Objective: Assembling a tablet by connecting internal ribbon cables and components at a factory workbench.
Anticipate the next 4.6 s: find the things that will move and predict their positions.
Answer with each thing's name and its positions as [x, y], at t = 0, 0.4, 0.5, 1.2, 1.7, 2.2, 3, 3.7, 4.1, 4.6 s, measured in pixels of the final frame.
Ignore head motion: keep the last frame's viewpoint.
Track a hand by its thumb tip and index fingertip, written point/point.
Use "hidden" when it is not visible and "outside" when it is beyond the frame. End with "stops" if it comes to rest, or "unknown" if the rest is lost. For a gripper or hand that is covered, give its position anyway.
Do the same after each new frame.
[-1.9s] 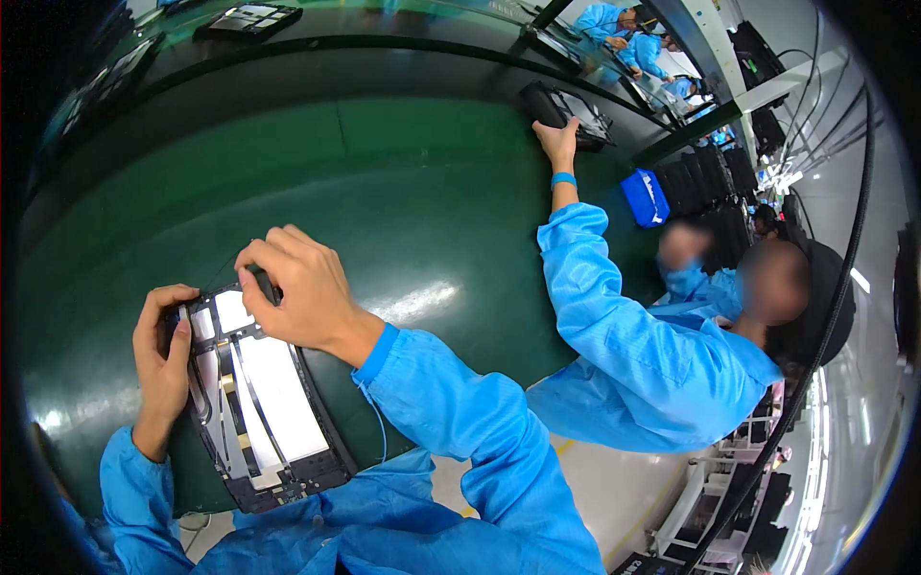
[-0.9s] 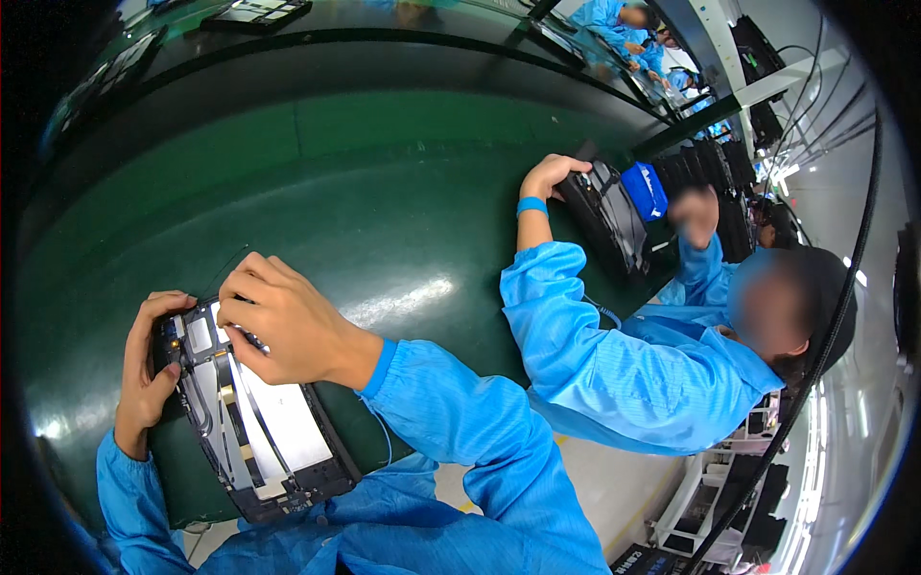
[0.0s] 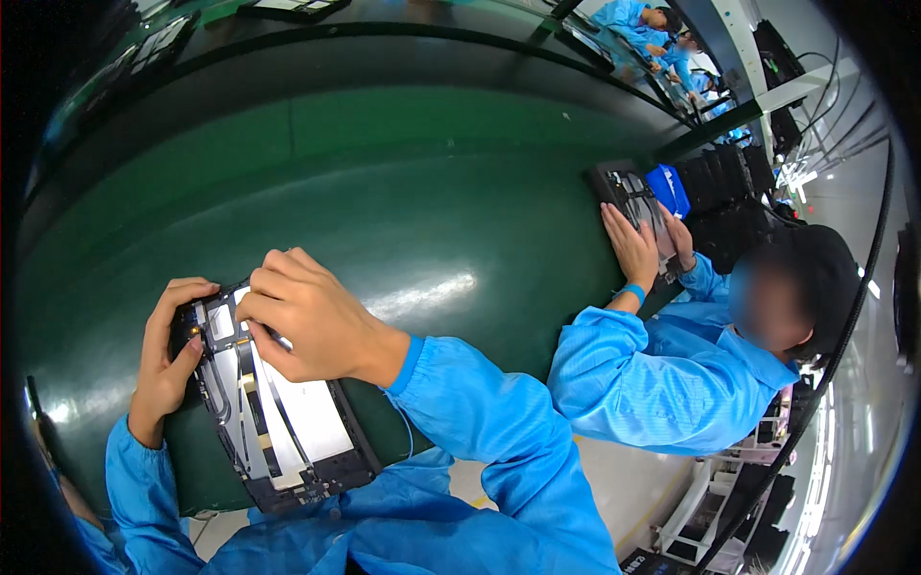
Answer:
open tablet with ribbon cables: [276, 398] [276, 397] [276, 394] [267, 402] [280, 409] [284, 413] [277, 415] [277, 418] [273, 417] [270, 412]
left hand: [204, 347]/[209, 292] [205, 346]/[211, 291] [204, 345]/[210, 290] [207, 360]/[225, 287] [224, 374]/[230, 285] [228, 376]/[238, 288] [226, 370]/[211, 258] [226, 372]/[218, 259] [215, 366]/[212, 299] [217, 373]/[216, 369]
right hand: [258, 328]/[252, 320] [257, 330]/[252, 319] [255, 330]/[249, 317] [271, 319]/[246, 294] [273, 313]/[265, 306] [277, 323]/[283, 316] [259, 326]/[249, 311] [273, 330]/[261, 330] [278, 330]/[268, 329] [279, 328]/[266, 323]

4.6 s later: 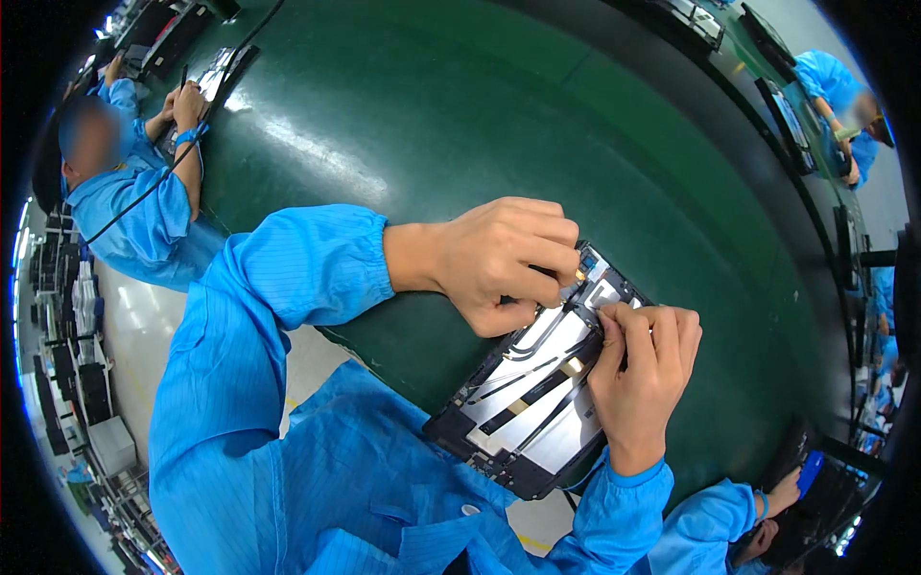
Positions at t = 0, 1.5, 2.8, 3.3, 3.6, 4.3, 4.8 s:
open tablet with ribbon cables: [537, 374] [573, 337] [543, 368] [546, 372] [547, 370] [550, 375] [550, 378]
left hand: [525, 295]/[538, 297] [551, 573]/outside [502, 307]/[538, 305] [506, 328]/[553, 307] [511, 324]/[547, 306] [531, 328]/[544, 306] [533, 372]/[565, 334]
right hand: [610, 327]/[616, 318] [605, 342]/[610, 359] [594, 357]/[607, 376] [612, 357]/[621, 377] [637, 356]/[648, 373] [635, 370]/[648, 385] [635, 378]/[651, 390]

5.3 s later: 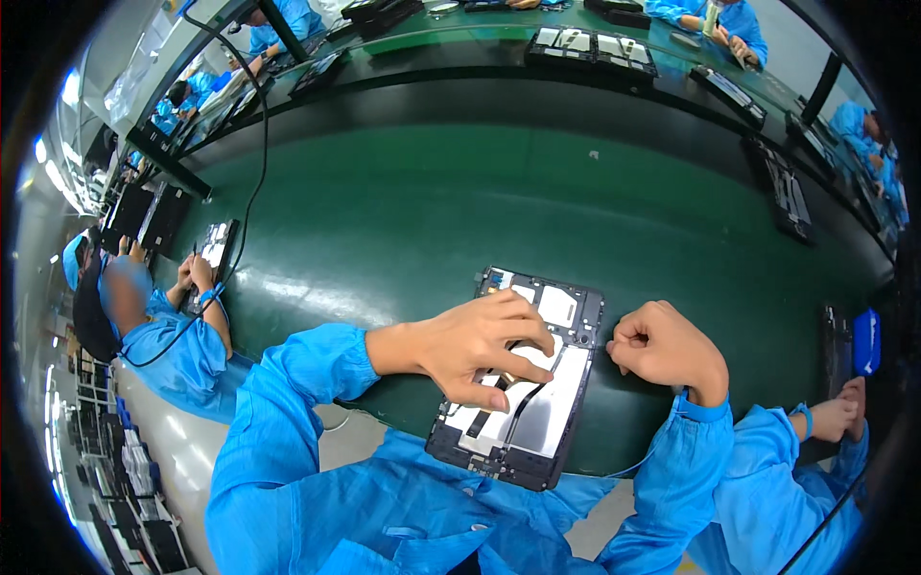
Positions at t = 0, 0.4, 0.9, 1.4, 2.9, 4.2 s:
left hand: [506, 412]/[545, 379] [505, 426]/[546, 398] [528, 380]/[561, 364] [528, 382]/[566, 364] [537, 380]/[536, 378] [544, 376]/[549, 369]
right hand: [618, 353]/[638, 360] [621, 353]/[642, 360] [619, 358]/[642, 362] [620, 360]/[642, 364] [591, 347]/[578, 285] [598, 353]/[578, 264]

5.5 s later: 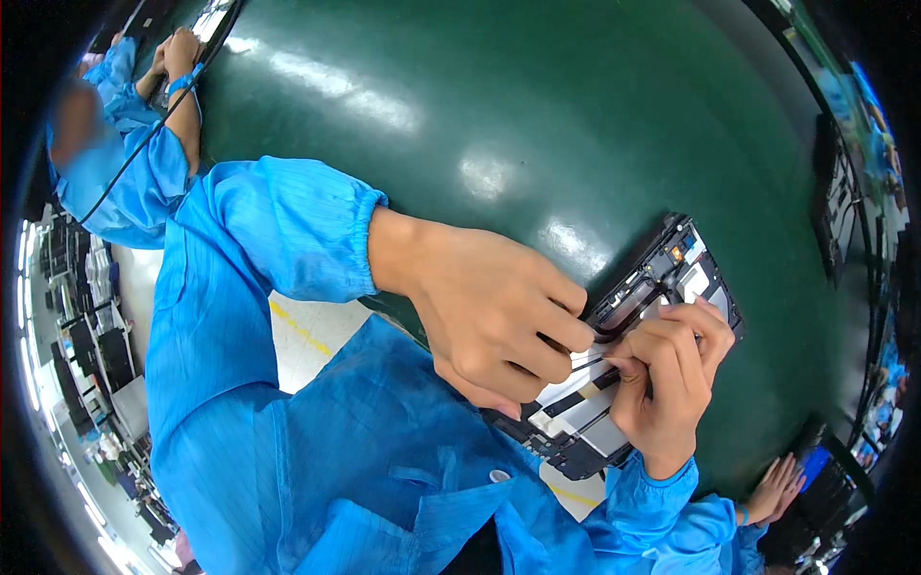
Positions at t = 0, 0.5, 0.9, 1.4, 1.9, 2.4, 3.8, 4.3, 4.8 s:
open tablet with ribbon cables: [616, 352] [643, 378] [644, 377] [668, 386] [647, 353] [680, 384] [660, 376] [814, 387] [867, 235]
left hand: [512, 405]/[521, 362] [547, 386]/[554, 347] [562, 355]/[571, 318] [566, 374]/[571, 334] [576, 367]/[574, 326] [623, 327]/[625, 297] [496, 463]/[562, 464] [702, 378]/[746, 393] [804, 228]/[835, 234]
right hand: [617, 356]/[623, 350] [648, 341]/[660, 339] [639, 323]/[651, 321] [654, 333]/[668, 331] [670, 312]/[682, 303] [686, 304]/[699, 300] [783, 322]/[816, 301] [812, 363]/[834, 372] [794, 350]/[825, 355]

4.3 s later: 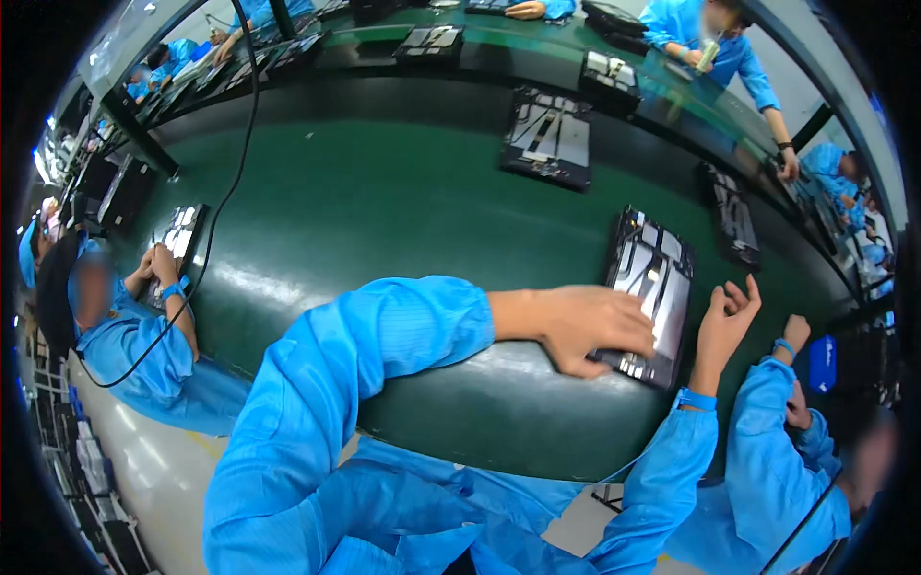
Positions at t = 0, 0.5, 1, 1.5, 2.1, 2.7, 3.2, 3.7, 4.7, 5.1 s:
open tablet with ribbon cables: [646, 298] [655, 162] [643, 147] stops
open tablet with ribbon cables: [548, 137] [548, 137] [548, 137] [543, 121] [548, 154] [649, 400] [673, 386] [666, 405] [668, 393] [669, 389]
left hand: [599, 372]/[648, 356] [634, 209]/[659, 187] [529, 195]/[510, 153] [522, 170]/[501, 127] [545, 224]/[537, 169] [527, 451]/[557, 409] [539, 470]/[546, 440] [575, 385]/[576, 371] [575, 384]/[595, 354] [579, 389]/[594, 356]
right hand: [719, 289]/[747, 275] [696, 296]/[729, 273] [667, 276]/[681, 241] [568, 201]/[577, 160] [612, 255]/[625, 210] [736, 313]/[723, 273] [695, 281]/[662, 258] [633, 352]/[636, 334] [640, 338]/[645, 333] [641, 337]/[651, 335]

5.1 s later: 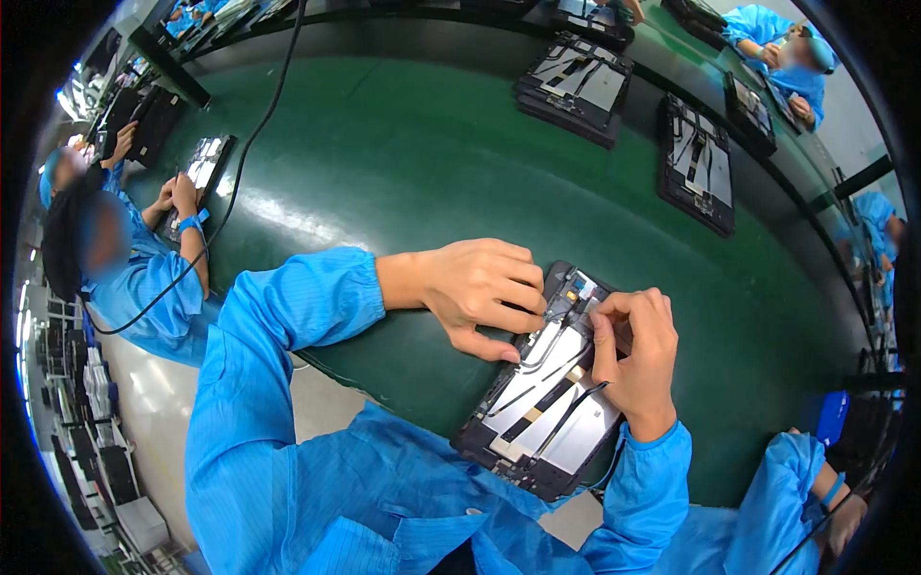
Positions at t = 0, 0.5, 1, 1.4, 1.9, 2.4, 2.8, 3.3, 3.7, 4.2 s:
left hand: [512, 355]/[537, 325] [515, 347]/[541, 320] [507, 355]/[534, 321] [508, 357]/[535, 320] [520, 359]/[546, 315] [517, 350]/[540, 317] [520, 369]/[538, 320] [526, 370]/[544, 321] [502, 351]/[545, 323] [518, 338]/[546, 331]
right hand: [598, 318]/[606, 319] [598, 329]/[617, 334] [593, 328]/[616, 333] [591, 336]/[616, 339] [586, 350]/[617, 358] [579, 353]/[612, 364] [574, 358]/[609, 367] [568, 372]/[597, 380] [598, 357]/[618, 359] [638, 359]/[650, 353]

